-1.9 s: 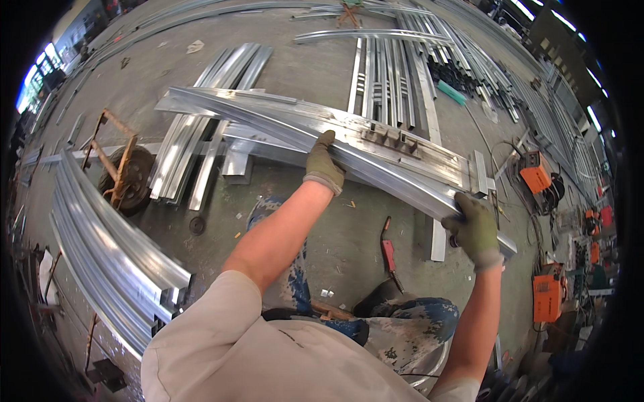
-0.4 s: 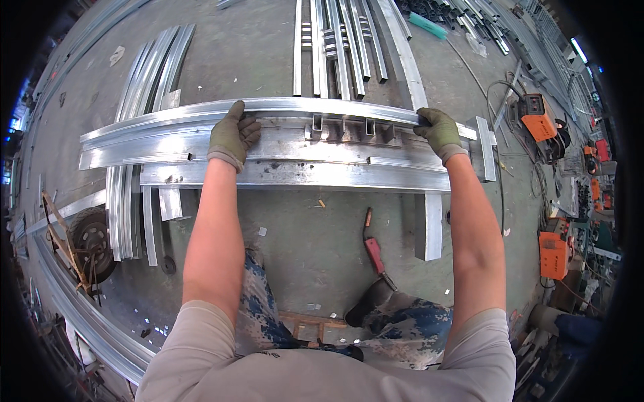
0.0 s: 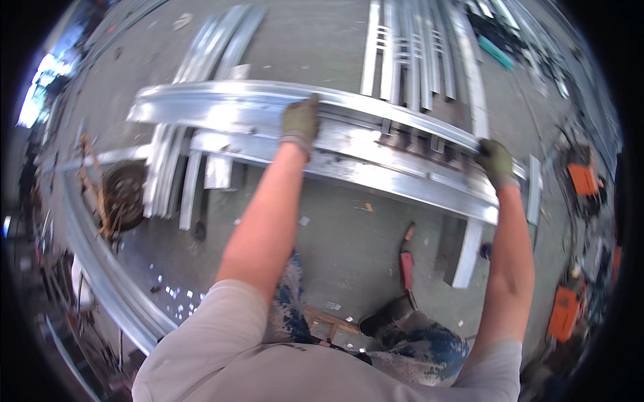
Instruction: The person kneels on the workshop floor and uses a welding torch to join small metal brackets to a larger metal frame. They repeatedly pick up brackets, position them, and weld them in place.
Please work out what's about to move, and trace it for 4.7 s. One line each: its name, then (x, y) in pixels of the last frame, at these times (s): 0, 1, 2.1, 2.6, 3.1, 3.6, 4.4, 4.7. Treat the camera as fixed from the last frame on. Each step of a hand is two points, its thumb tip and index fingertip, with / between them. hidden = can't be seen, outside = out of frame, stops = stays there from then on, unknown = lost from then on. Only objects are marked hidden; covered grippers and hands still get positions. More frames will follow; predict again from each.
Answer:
long galvanized steel tube: (327, 99) (296, 71) (314, 70) stops
long galvanized steel tube: (193, 166) (193, 166) (219, 131) (218, 154) (223, 186) (225, 174) (224, 162) (227, 168)
left hand: (318, 94)/(317, 108) (254, 108)/(238, 105) (210, 208)/(207, 207) (221, 264)/(217, 262) (242, 299)/(235, 294) (239, 216)/(221, 216) (242, 245)/(221, 242) (246, 265)/(232, 262)
right hand: (478, 159)/(481, 146) (445, 246)/(449, 230) (409, 287)/(414, 279) (403, 288)/(408, 277) (406, 297)/(412, 288) (403, 312)/(408, 304) (399, 312)/(404, 303) (404, 310)/(409, 302)

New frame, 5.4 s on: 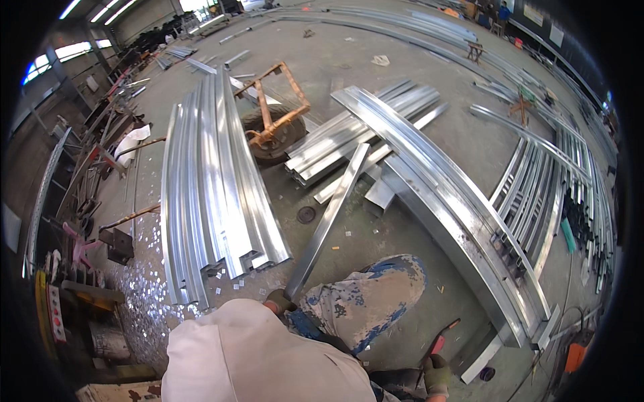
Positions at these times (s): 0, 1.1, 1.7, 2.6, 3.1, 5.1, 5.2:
long galvanized steel tube: (324, 226) (323, 275) (429, 316) (465, 259) (473, 239) (468, 222) (469, 222)
left hand: (294, 307)/(288, 300) (287, 329)/(284, 301) (385, 367)/(389, 331) (437, 237)/(471, 234) (432, 199)/(452, 200) (455, 216)/(469, 202) (458, 221)/(474, 206)
right hand: (426, 359)/(429, 355) (427, 353)/(434, 344) (468, 362)/(455, 326) (512, 319)/(505, 306) (509, 287)/(504, 282) (489, 293)/(481, 284) (489, 294)/(482, 284)

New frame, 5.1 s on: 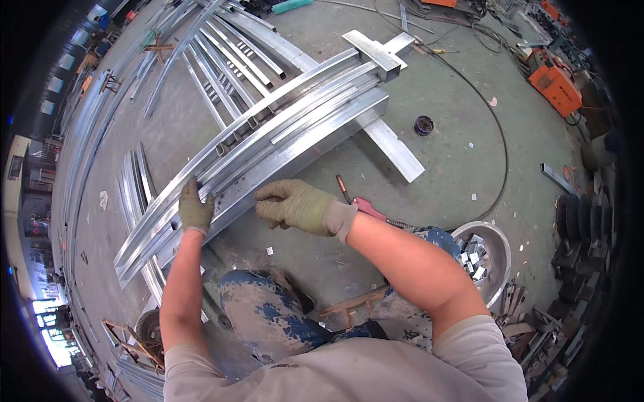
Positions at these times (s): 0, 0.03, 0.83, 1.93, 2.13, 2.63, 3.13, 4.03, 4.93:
long galvanized steel tube: (201, 158) (201, 158) (200, 155) (229, 138) stops
long galvanized steel tube: (221, 171) (219, 172) (240, 153) stops
handful of small metal brackets: hidden hidden hidden hidden hidden (470, 267) (466, 271) (462, 282) (444, 272)
left hand: (208, 195)/(195, 177) (212, 194)/(197, 175) (188, 181)/(182, 170) (221, 213)/(214, 199) (223, 211)/(216, 198) (224, 210)/(218, 197) (232, 200)/(227, 187) (236, 194)/(233, 180) (246, 204)/(244, 188)
right hand: (257, 209)/(258, 200) (257, 209)/(258, 201) (272, 250)/(273, 237) (485, 212)/(481, 202) (476, 272)/(489, 272) (462, 265)/(480, 261) (460, 269)/(474, 268) (456, 276)/(458, 277) (438, 270)/(446, 268)

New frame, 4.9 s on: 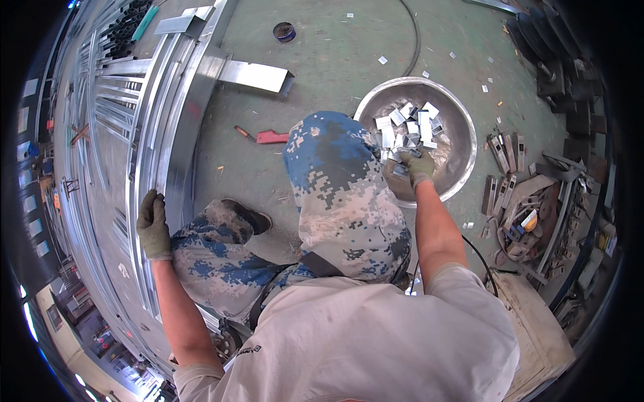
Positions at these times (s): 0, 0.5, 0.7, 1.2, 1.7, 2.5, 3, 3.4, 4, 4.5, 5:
handful of small metal brackets: (411, 153) (400, 143) (402, 140) (400, 104) (216, 127) (157, 146) (152, 147) stops
left hand: (156, 201)/(152, 191) (159, 200)/(155, 190) (160, 199)/(156, 189) (166, 189)/(162, 176) (197, 126)/(208, 114) (143, 156)/(146, 156) (158, 151)/(159, 151) (158, 152)/(160, 151) (155, 151)/(159, 151) (145, 152)/(147, 151) (146, 143)/(154, 142)
right hand: (401, 154)/(413, 148) (385, 144)/(394, 134) (392, 144)/(405, 137) (395, 109)/(398, 96) (200, 150)/(208, 118) (152, 108)/(159, 97) (161, 109)/(166, 99) (166, 109)/(171, 103) (164, 100)/(171, 102) (172, 97)/(179, 94) (149, 155)/(149, 148)

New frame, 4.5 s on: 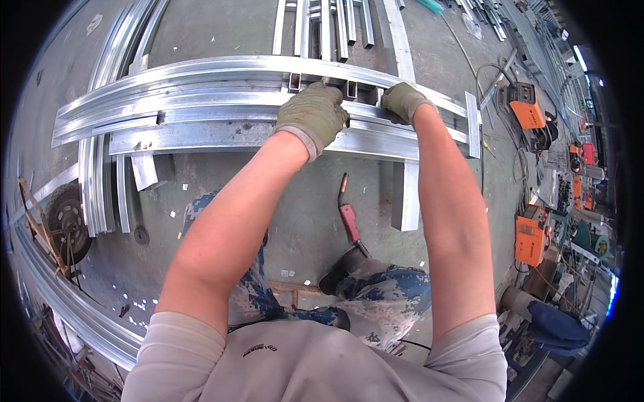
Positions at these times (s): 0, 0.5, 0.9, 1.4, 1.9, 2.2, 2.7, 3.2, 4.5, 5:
handful of small metal brackets: (339, 106) (357, 129) (359, 123) (358, 109) (367, 95) hidden hidden hidden hidden hidden
left hand: (342, 111)/(333, 99) (361, 119)/(353, 118) (355, 115)/(352, 109) (354, 107)/(349, 83) (349, 80)/(334, 63) (353, 79)/(338, 64) (355, 77)/(341, 64) (353, 73)/(341, 60) (298, 106)/(294, 96) (293, 125)/(288, 115)
right hand: (384, 105)/(385, 111) (355, 141)/(351, 120) (347, 131)/(351, 121) (342, 127)/(345, 119) (369, 90)/(383, 87) (360, 91)/(377, 83) (368, 78)/(366, 93) (361, 98)/(363, 107) (366, 290)/(373, 290) (368, 281)/(377, 279)

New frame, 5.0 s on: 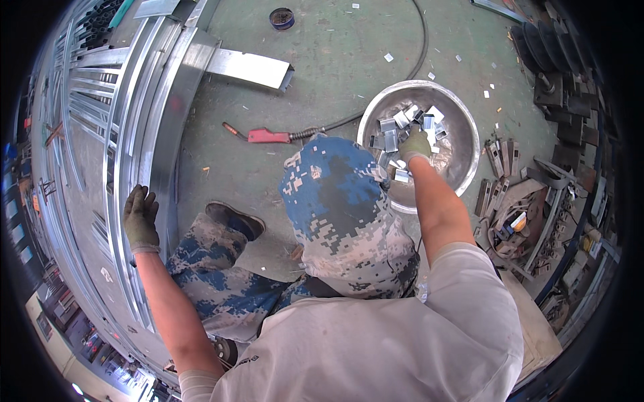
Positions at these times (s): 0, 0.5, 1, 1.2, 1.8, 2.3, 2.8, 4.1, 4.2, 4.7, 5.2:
handful of small metal brackets: (416, 129) (409, 119) (137, 167) (145, 180) (89, 216) (81, 209) (79, 207) (89, 199) hidden hidden hidden
left hand: (138, 191)/(138, 185) (149, 175)/(147, 163) (133, 169)/(145, 147) (131, 184)/(145, 170) (75, 221)/(82, 211) (68, 212)/(75, 202) (65, 210)/(72, 199) (74, 209)/(82, 200) (72, 209)/(80, 200) (71, 206)/(75, 199) (73, 214)/(76, 210)
right hand: (403, 143)/(412, 130) (395, 120)/(399, 120) (148, 188)/(146, 153) (144, 204)/(142, 177) (112, 132)/(113, 112) (122, 133)/(129, 121) (134, 131)/(145, 122) (112, 146)/(119, 130) (117, 148)/(123, 131) (130, 143)/(135, 142) (158, 176)/(164, 166)

